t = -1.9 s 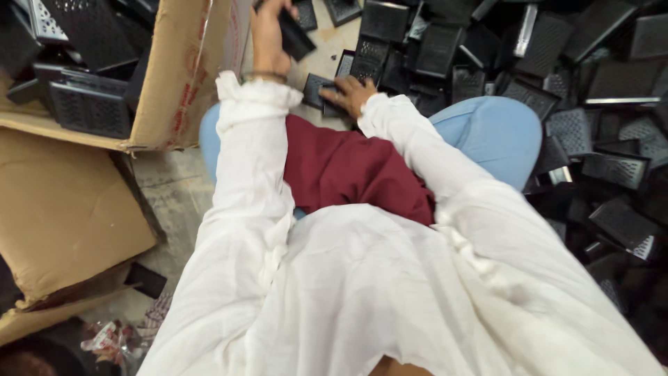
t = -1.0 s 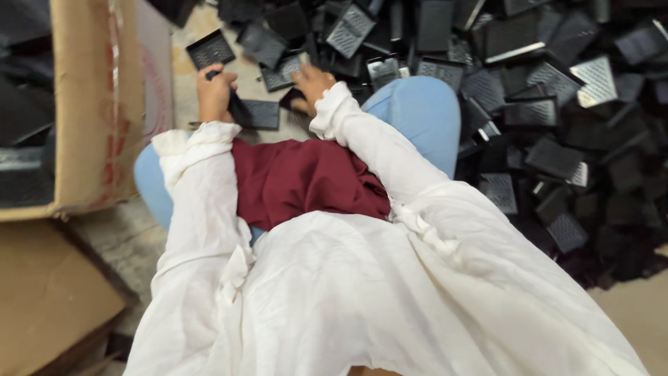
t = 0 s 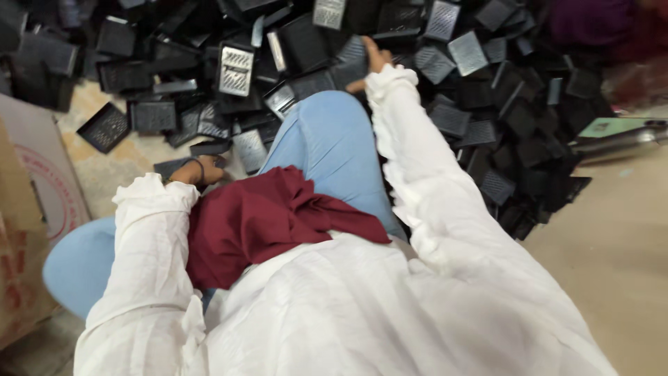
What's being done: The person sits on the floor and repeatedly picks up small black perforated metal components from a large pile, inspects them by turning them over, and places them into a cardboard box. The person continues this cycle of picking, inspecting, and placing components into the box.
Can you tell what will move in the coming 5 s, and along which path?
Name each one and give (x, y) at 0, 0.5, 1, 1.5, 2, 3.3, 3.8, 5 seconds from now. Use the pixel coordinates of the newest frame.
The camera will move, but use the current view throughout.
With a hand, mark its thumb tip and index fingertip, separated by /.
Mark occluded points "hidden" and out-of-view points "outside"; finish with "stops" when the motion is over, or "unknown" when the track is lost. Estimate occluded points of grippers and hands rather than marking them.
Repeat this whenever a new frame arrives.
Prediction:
black perforated component: (217, 162) (208, 155) (197, 148) (184, 139) (180, 130) (184, 129) (184, 135) outside
black perforated component: hidden hidden (263, 50) (188, 127) (184, 128) (188, 126) (187, 133) outside
left hand: (239, 175)/(224, 158) (250, 167)/(230, 150) (242, 160)/(229, 152) (162, 115)/(170, 121) (116, 102)/(162, 100) (121, 105)/(166, 93) (156, 102)/(163, 96) outside
right hand: (346, 95)/(360, 32) (259, 64)/(267, 23) (255, 46)/(261, 35) (198, 132)/(188, 104) (194, 143)/(190, 120) (197, 148)/(190, 126) (200, 141)/(193, 123) (226, 48)/(229, 22)

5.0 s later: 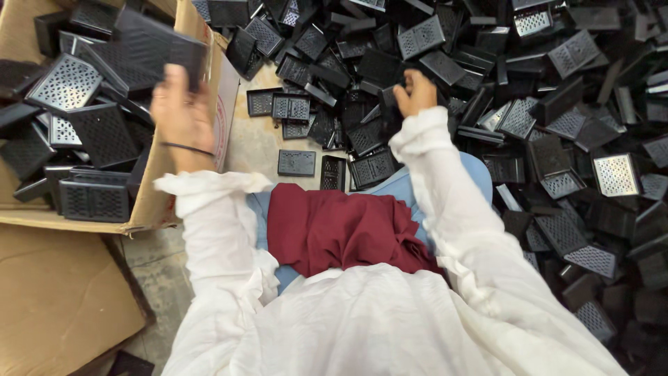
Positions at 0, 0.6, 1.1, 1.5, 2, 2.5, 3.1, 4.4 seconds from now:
black perforated component: hidden (415, 46) (415, 43) (412, 104) (352, 112) (325, 117) (327, 124) (322, 125)
black perforated component: hidden hidden hidden (325, 84) (327, 126) (319, 117) (323, 124) (320, 126)
left hand: (180, 72)/(186, 69) (307, 114)/(307, 110) (312, 110)/(303, 104) (339, 93)/(340, 88) (309, 97)/(305, 93) (284, 100)/(317, 88) (288, 101)/(318, 91) (306, 100)/(313, 93)
right hand: (388, 81)/(401, 63) (398, 55)/(397, 46) (403, 58)/(407, 49) (408, 111)/(416, 98) (344, 120)/(348, 110) (329, 125)/(335, 105) (321, 139)/(329, 116) (334, 130)/(331, 118)

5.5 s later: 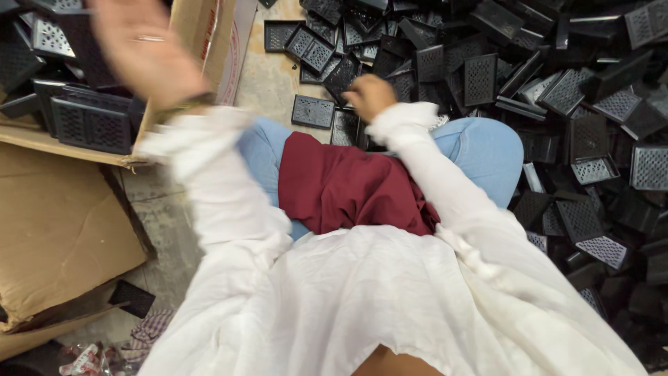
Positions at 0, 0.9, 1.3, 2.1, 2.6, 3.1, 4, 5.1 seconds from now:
black perforated component: hidden (266, 52) (268, 52) (264, 55) (306, 74) (309, 78) (328, 68) (303, 33)
black perforated component: hidden hidden hidden hidden hidden hidden (333, 73) (306, 34)
left hand: (99, 10)/outside (244, 17)/(239, 10) (236, 15)/(242, 17) (236, 26)/(230, 19) (296, 38)/(291, 30) (311, 44)/(307, 34) (290, 25)/(324, 31) (299, 61)/(291, 44)
right hand: (345, 94)/(350, 90) (349, 144)/(340, 119) (278, 112)/(271, 94) unknown

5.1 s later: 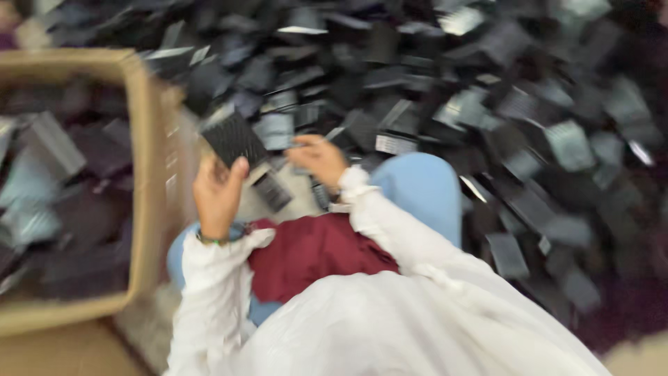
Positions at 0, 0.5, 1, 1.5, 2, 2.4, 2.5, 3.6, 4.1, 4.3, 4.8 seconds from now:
cardboard box with red print and a white side: (83, 193) (83, 193) (14, 195) hidden hidden hidden hidden hidden hidden hidden hidden
black perforated component: (235, 141) outside hidden hidden hidden hidden hidden hidden hidden hidden hidden
black perforated component: (237, 141) outside hidden hidden hidden hidden hidden hidden hidden hidden hidden
left hand: (238, 164)/(228, 152) outside outside (341, 288)/(348, 281) (348, 295)/(354, 285) (345, 280)/(345, 267) (346, 286)/(347, 277) (369, 254)/(358, 252) (354, 192)/(360, 210) (353, 240)/(355, 239) (342, 272)/(334, 264)
right hand: (299, 157)/(299, 143) (272, 154)/(270, 148) (330, 149)/(327, 141) (398, 128)/(399, 121) (403, 121)/(407, 115) (402, 121)/(406, 115) (403, 119)/(406, 113) (412, 113)/(416, 108) stops

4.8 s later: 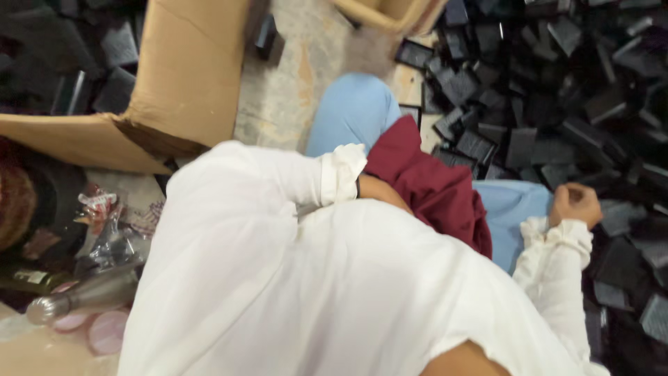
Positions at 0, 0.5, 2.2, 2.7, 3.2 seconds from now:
cardboard box with red print and a white side: hidden (591, 111) hidden hidden outside
left hand: (407, 225)/(403, 215) (414, 241)/(413, 228) unknown

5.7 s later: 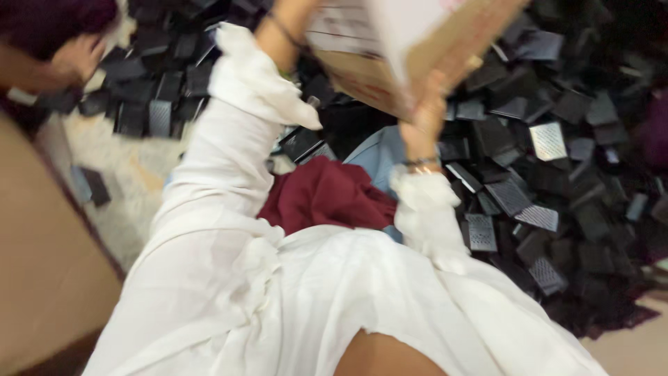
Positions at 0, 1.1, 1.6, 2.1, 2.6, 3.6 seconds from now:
cardboard box with red print and a white side: (407, 47) hidden hidden (209, 49) (87, 143) (7, 172)

